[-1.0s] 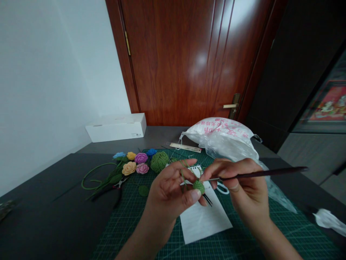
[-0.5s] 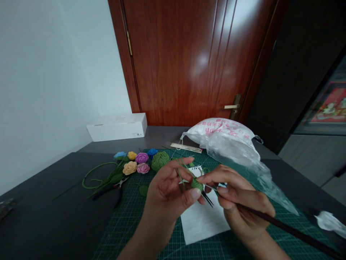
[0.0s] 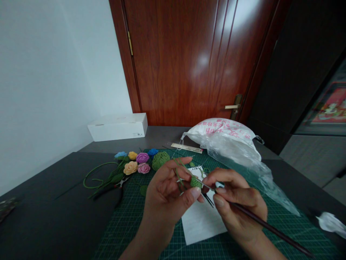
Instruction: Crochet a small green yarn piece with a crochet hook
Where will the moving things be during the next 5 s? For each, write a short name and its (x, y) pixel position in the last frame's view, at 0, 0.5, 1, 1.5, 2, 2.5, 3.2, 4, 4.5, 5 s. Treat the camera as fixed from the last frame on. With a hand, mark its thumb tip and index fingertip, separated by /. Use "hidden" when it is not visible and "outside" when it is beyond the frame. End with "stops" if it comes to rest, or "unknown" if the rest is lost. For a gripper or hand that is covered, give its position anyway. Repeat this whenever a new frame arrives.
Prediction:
crochet hook with dark red handle: (249, 213) (238, 215) (222, 173) (224, 170) (264, 193) (221, 212) (209, 205) (210, 208) (210, 211) (226, 234)
small green crochet piece: (196, 183) (196, 185) (198, 186) (200, 188) (200, 187) (197, 185) (198, 186) (201, 187) (203, 189) (200, 184)
left hand: (202, 190)/(190, 164) (202, 192)/(189, 161) (206, 196)/(196, 169) (204, 196)/(196, 166) (205, 192)/(197, 173) (202, 190)/(193, 177) (204, 191)/(192, 177) (204, 192)/(192, 169) (206, 193)/(196, 169) (204, 188)/(193, 167)
right hand: (213, 199)/(219, 200) (210, 200)/(216, 206) (223, 174)/(215, 179) (226, 166)/(217, 176) (236, 193)/(231, 190) (215, 200)/(205, 202) (213, 206)/(203, 206) (215, 210)/(206, 209) (218, 212)/(207, 211) (206, 187)/(208, 205)

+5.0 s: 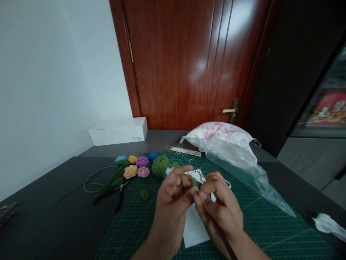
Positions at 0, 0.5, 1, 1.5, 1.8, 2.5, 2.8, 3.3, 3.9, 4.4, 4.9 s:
crochet hook with dark red handle: (221, 231) (223, 221) (210, 221) (223, 210) (224, 204) (212, 169) (210, 171) (211, 170) (220, 171) (222, 169) (230, 175)
small green crochet piece: (197, 186) (192, 179) (192, 179) (189, 178) (187, 178) (187, 180) (188, 180) (191, 184) (191, 187) (191, 188) (190, 191)
left hand: (201, 189)/(190, 169) (197, 183)/(186, 159) (196, 181)/(183, 156) (192, 179)/(177, 155) (190, 177)/(176, 157) (191, 180)/(182, 158) (191, 180)/(186, 158) (192, 182)/(188, 157) (192, 184)/(188, 154) (192, 187)/(187, 151) (191, 187)/(191, 155)
right hand: (202, 188)/(204, 205) (198, 187)/(203, 203) (199, 190)/(196, 199) (203, 188)/(200, 193) (204, 190)/(199, 194) (208, 163)/(205, 174) (201, 167)/(200, 177) (206, 164)/(203, 177) (213, 169)/(206, 175) (216, 168)/(207, 173) (220, 175)/(213, 180)

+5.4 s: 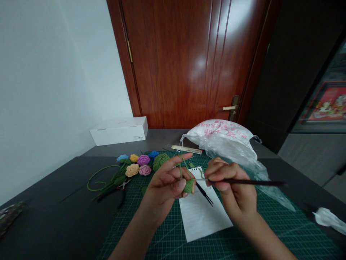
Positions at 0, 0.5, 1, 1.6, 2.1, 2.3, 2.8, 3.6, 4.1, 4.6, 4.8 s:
crochet hook with dark red handle: (238, 181) (217, 166) (220, 170) (212, 176) (211, 175) (212, 171) (223, 172) (220, 166) (220, 166) (218, 166) (214, 166)
small green crochet piece: (188, 186) (188, 185) (185, 179) (185, 175) (186, 176) (186, 176) (186, 180) (185, 184) stops
left hand: (188, 181)/(191, 155) (189, 184)/(191, 155) (187, 179)/(182, 149) (188, 177)/(179, 148) (190, 177)/(173, 144) (189, 177)/(173, 145) (186, 179)/(178, 147) (186, 181)/(186, 152) stops
right hand: (220, 186)/(212, 186) (213, 162)/(208, 171) (208, 167)/(209, 176) (200, 170)/(203, 178) (203, 167)/(203, 180) (204, 165)/(205, 176) (212, 170)/(208, 172) (216, 164)/(210, 170) (216, 164)/(209, 170) (212, 163)/(206, 170) (207, 164)/(202, 173)

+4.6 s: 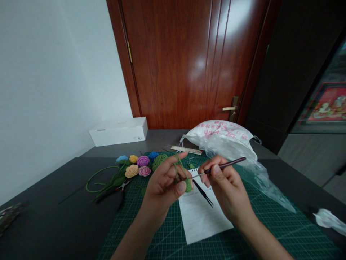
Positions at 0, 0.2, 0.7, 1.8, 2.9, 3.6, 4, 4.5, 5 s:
crochet hook with dark red handle: (220, 168) (215, 168) (207, 170) (197, 169) (216, 173) (226, 231) (228, 169) (219, 173) (213, 167)
small green crochet piece: (188, 186) (189, 186) (190, 183) (190, 180) (191, 182) (195, 183) (192, 185) (192, 180) (197, 181)
left hand: (188, 184)/(185, 154) (189, 185)/(187, 156) (191, 183)/(189, 157) (192, 181)/(186, 152) (194, 185)/(181, 148) (196, 180)/(188, 156) (191, 181)/(189, 154) (198, 184)/(186, 154) (196, 182)/(191, 156)
right hand: (213, 165)/(207, 172) (208, 165)/(203, 175) (202, 164)/(199, 173) (201, 165)/(198, 171) (209, 168)/(210, 178) (201, 182)/(200, 189) (223, 167)/(217, 172) (200, 171)/(204, 172) (206, 167)/(207, 169)

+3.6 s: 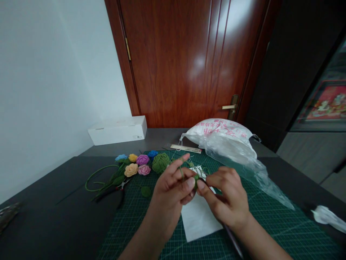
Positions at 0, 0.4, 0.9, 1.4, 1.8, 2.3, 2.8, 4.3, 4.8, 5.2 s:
crochet hook with dark red handle: (227, 230) (229, 168) (220, 171) (214, 166) (213, 167) (219, 164) (233, 173) (234, 216) (227, 218) (227, 215)
small green crochet piece: (195, 181) (192, 183) (192, 178) (197, 180) (192, 181) (190, 181) (188, 180) (187, 181) (189, 183) (189, 185)
left hand: (196, 179)/(188, 155) (191, 180)/(189, 152) (199, 183)/(186, 153) (196, 181)/(191, 155) (202, 186)/(190, 156) (201, 185)/(184, 154) (197, 181)/(181, 157) (197, 188)/(190, 166) (203, 190)/(181, 159) (203, 192)/(181, 161)
right hand: (201, 180)/(201, 187) (224, 166)/(217, 171) (201, 170)/(205, 171) (207, 166)/(207, 168) (206, 167)/(206, 170) (212, 166)/(211, 169) (211, 175)/(211, 175) (204, 189)/(196, 193) (203, 194)/(200, 200) (201, 196)/(200, 198)

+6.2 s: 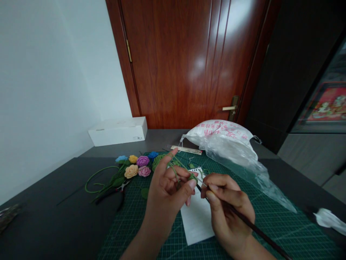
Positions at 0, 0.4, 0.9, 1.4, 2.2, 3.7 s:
crochet hook with dark red handle: (238, 214) (230, 220) (222, 167) (211, 168) (215, 168) (211, 168)
small green crochet piece: (192, 178) (191, 178) (191, 180) (192, 184) (188, 187) (194, 181)
left hand: (197, 181)/(177, 151) (195, 179)/(178, 151) (194, 180)/(186, 155) (193, 179)/(189, 156) (188, 174)/(194, 159) (202, 179)/(201, 167)
right hand: (209, 195)/(211, 199) (208, 193)/(203, 200) (215, 163)/(215, 174) (207, 165)/(208, 176) (210, 166)/(212, 173) (199, 169)/(199, 172)

